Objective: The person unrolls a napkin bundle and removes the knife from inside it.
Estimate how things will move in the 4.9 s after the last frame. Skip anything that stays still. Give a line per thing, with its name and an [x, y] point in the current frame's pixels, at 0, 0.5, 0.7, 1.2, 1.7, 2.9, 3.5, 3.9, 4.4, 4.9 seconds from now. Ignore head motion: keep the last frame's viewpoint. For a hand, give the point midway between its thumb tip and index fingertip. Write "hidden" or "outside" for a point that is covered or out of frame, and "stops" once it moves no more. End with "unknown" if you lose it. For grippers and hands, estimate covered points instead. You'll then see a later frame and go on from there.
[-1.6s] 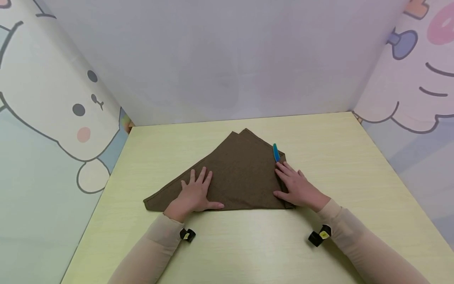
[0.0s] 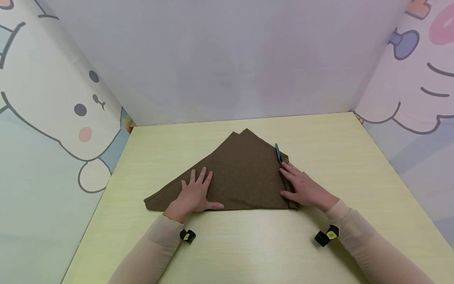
brown cloth napkin: hidden hidden hidden hidden [242, 174] [242, 175] [243, 164] stops

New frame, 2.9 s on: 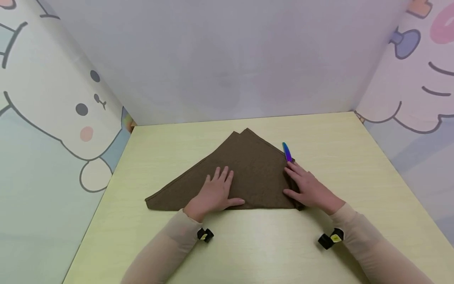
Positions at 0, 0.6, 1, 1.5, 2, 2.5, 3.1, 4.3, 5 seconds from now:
brown cloth napkin: [243, 174] [244, 164] stops
iridescent table knife: [289, 158] [290, 158] [290, 158] [291, 158] [292, 160] [293, 161] [295, 160] [298, 160] [300, 161]
left hand: [238, 187] [257, 191] stops
right hand: [287, 180] [289, 181] [291, 180] [293, 179] [296, 179] [298, 178] [301, 178] [307, 179] [309, 179]

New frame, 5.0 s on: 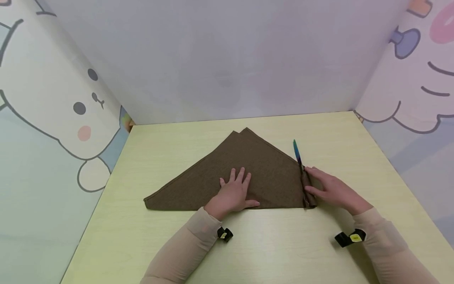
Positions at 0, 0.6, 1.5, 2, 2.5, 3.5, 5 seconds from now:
brown cloth napkin: [244, 164] [244, 164] [242, 174] [239, 175] stops

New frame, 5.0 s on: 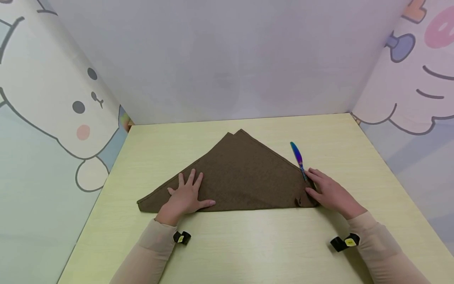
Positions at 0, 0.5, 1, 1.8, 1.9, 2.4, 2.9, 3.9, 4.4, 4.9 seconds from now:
right hand: [309, 182] [311, 182] [312, 183] [302, 198] [300, 200] [298, 205] [303, 201] [328, 187] [344, 187] [352, 192]

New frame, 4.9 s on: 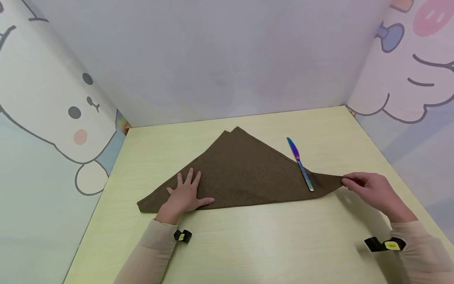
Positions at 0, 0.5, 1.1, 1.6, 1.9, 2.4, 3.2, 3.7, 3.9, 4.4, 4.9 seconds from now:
iridescent table knife: [299, 163] [299, 163] [299, 163] [299, 163] [299, 162] [299, 162] [299, 162] [298, 163] [298, 163] [301, 160] [309, 149]
right hand: [347, 183] [350, 191] [340, 179] [309, 180] [308, 181] [308, 180] [309, 180] [308, 181] [309, 180] [311, 173] [316, 159]

